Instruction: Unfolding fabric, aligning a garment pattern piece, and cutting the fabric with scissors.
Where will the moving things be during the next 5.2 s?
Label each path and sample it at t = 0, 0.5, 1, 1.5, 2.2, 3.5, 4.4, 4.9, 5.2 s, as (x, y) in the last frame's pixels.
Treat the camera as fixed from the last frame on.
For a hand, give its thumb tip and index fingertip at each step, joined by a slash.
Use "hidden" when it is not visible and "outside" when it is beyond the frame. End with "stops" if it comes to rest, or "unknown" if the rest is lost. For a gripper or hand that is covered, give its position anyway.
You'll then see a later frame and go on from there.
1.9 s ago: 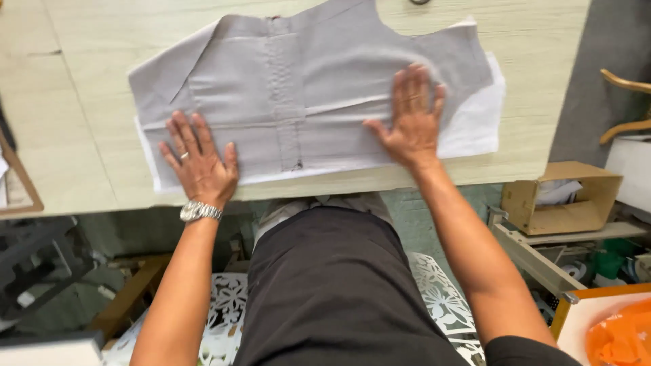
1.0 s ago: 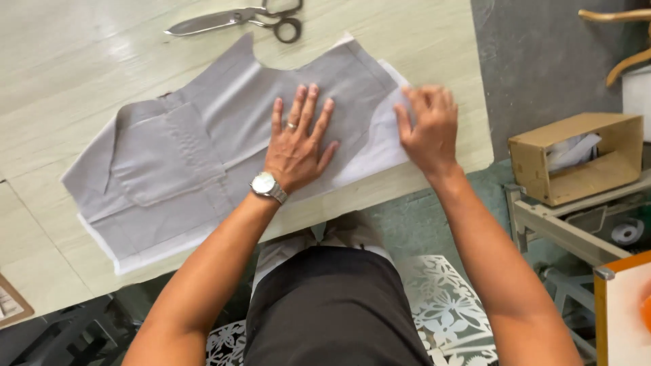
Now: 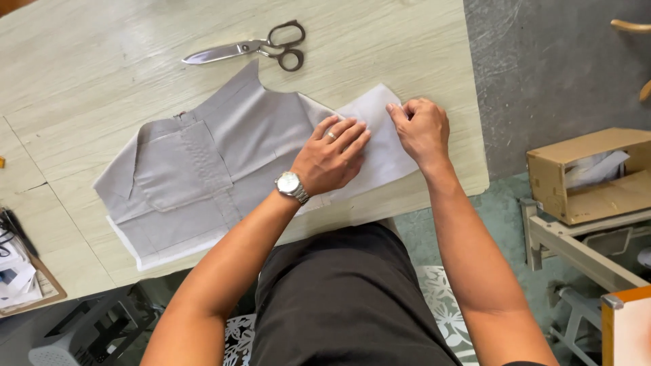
gray garment pattern piece: (234, 163) (232, 163) (232, 163) (232, 163) (232, 163) (274, 145) (274, 143) (279, 139) (259, 156)
white fabric sheet: (378, 153) (387, 158) (395, 151) (386, 158) (370, 157) (386, 159) (390, 159) (393, 162) (346, 190)
left hand: (362, 157)/(370, 132) (374, 163)/(379, 131) (386, 165)/(394, 139) (364, 163)/(367, 135) (181, 218)/(142, 216) (156, 242)/(143, 242) (171, 238)/(159, 243) (163, 241)/(149, 240) (193, 215)/(160, 204)
right hand: (389, 106)/(400, 121) (405, 164)/(406, 169) (381, 170)/(380, 183) (386, 177)/(381, 186) (361, 165)/(385, 112) (401, 84)/(413, 83) (397, 86)/(413, 87) (412, 79)/(428, 83) (377, 129)/(379, 113)

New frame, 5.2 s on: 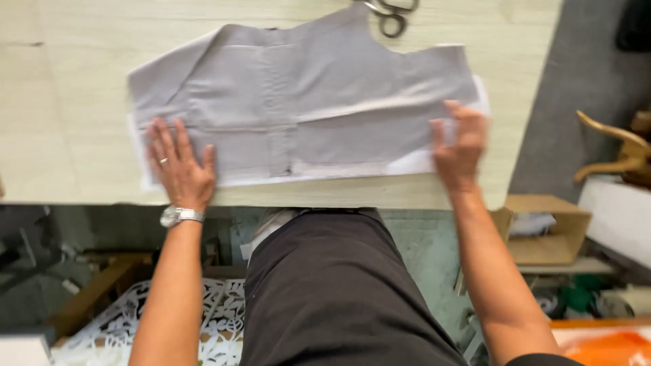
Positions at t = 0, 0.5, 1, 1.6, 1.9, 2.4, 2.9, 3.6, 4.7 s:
gray garment pattern piece: (305, 107) (290, 93) stops
white fabric sheet: (417, 163) (432, 146) stops
left hand: (212, 144)/(178, 119) (219, 136)/(192, 104) (184, 132)/(154, 100) (34, 136)/outside (217, 138)/(194, 98) (306, 149)/(304, 102) (354, 142)/(370, 105) (418, 140)/(437, 100) (221, 146)/(197, 108)
right hand: (437, 119)/(448, 105) (402, 115)/(433, 84) (353, 132)/(394, 89) (401, 164)/(438, 137) (312, 143)/(347, 98) (329, 145)/(360, 96) (376, 130)/(401, 103) (455, 122)/(464, 107) (356, 131)/(395, 90)

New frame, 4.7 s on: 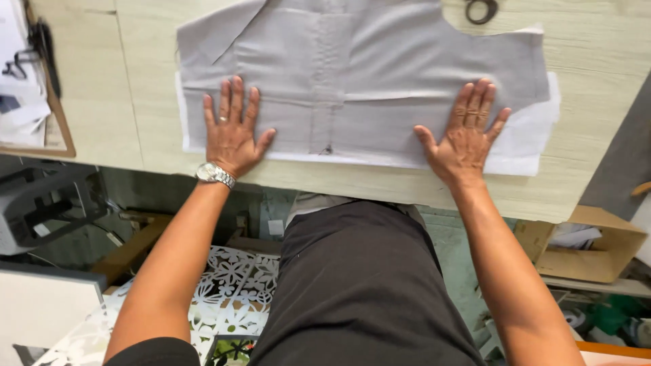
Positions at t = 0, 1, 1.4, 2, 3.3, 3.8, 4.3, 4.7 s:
left hand: (275, 127)/(256, 85) (326, 181)/(328, 141) (280, 146)/(268, 109) (254, 118)/(239, 80) (266, 124)/(249, 88) (309, 131)/(308, 102) (325, 134)/(325, 93) (396, 142)/(412, 105)
right hand: (417, 123)/(469, 82) (451, 167)/(503, 147) (457, 155)/(505, 133) (394, 143)/(426, 115) (398, 146)/(419, 131) (402, 148)/(425, 129) (404, 130)/(427, 107) (455, 144)/(471, 128)

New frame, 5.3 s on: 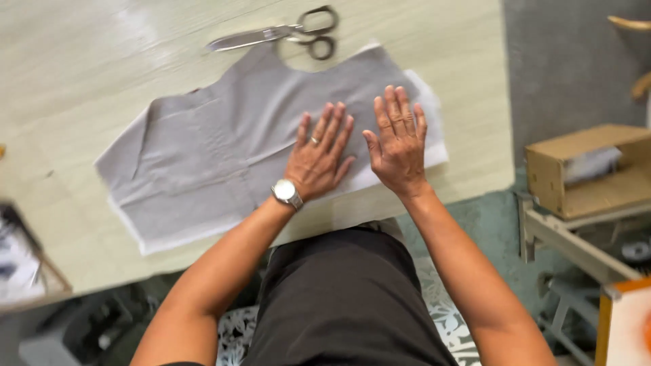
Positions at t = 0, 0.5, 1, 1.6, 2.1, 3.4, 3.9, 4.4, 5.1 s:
white fabric sheet: (431, 140) (431, 140) (431, 140) (431, 140) (431, 140) (431, 140) (409, 149) (407, 154) (412, 145)
left hand: (355, 157)/(354, 118) (216, 172)/(188, 143) (196, 177)/(156, 141) (218, 185)/(189, 155) (308, 152)/(308, 123) (351, 174)/(346, 131) (356, 176)/(353, 131) (201, 201)/(165, 187) (185, 208)/(145, 196)
right hand: (364, 131)/(375, 99) (316, 155)/(328, 102) (313, 160)/(331, 97) (305, 166)/(322, 105) (328, 196)/(321, 179) (423, 104)/(439, 83) (424, 93)/(433, 91) (428, 88)/(434, 93) (428, 109)/(447, 86)

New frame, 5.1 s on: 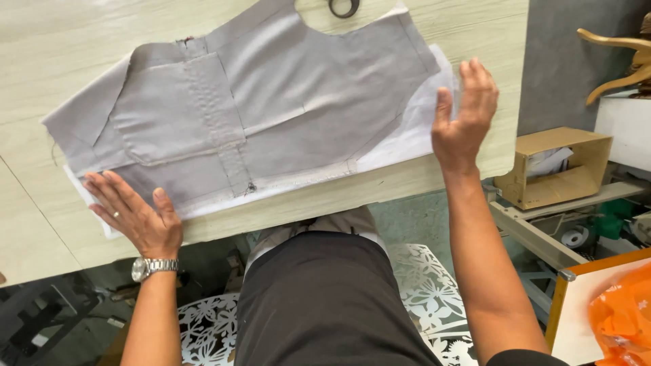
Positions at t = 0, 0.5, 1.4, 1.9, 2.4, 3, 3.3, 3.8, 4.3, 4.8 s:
metal tailor scissors: (342, 6) (342, 6) (342, 6) (342, 6) outside (525, 162) (503, 193) (342, 230) (332, 206) (344, 188)
left hand: (157, 190)/(105, 174) (173, 181)/(126, 160) (78, 221)/(27, 219) (348, 142)/(340, 121) (413, 91)/(413, 72) (336, 105)/(343, 86) (337, 117)/(341, 112) (355, 128)/(358, 132) (357, 140)/(364, 131) (357, 148)/(366, 130)
right hand: (443, 86)/(463, 62) (369, 124)/(413, 69) (386, 65)/(398, 23) outside outside (535, 185)/(537, 189) (515, 215)/(507, 221) (329, 256)/(332, 257) (298, 214)/(305, 231) (306, 192)/(310, 213)

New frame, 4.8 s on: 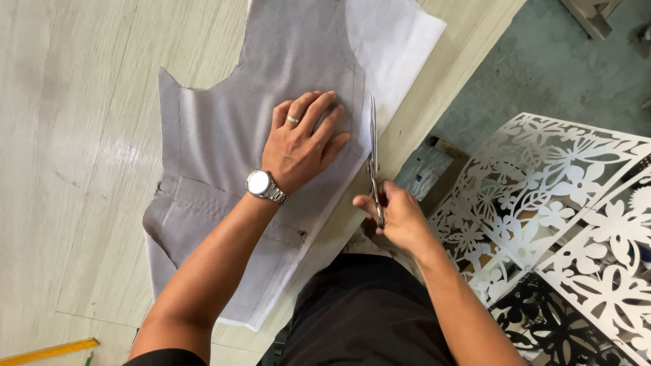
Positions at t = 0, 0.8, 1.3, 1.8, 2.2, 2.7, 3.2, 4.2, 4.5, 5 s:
metal tailor scissors: (373, 165) (390, 136) (378, 120) (373, 106) (361, 99) (367, 64) (456, 20) outside outside outside
triangular white fabric scrap: hidden hidden hidden hidden hidden (358, 14) (449, 10) stops
left hand: (347, 131)/(340, 107) (316, 46)/(321, 54) (320, 46)/(322, 50) (325, 43)/(320, 50) (324, 44)/(316, 52) (326, 44)/(319, 50) (345, 42)/(344, 46) (344, 10)/(335, 0) (345, 10)/(335, 0) (341, 10)/(334, 7)
right hand: (346, 197)/(366, 205) (391, 169)/(394, 168) (360, 158)/(388, 164) (353, 145)/(385, 155) (341, 131)/(357, 144) (352, 91)/(372, 113) (477, 43)/(497, 37) outside outside outside

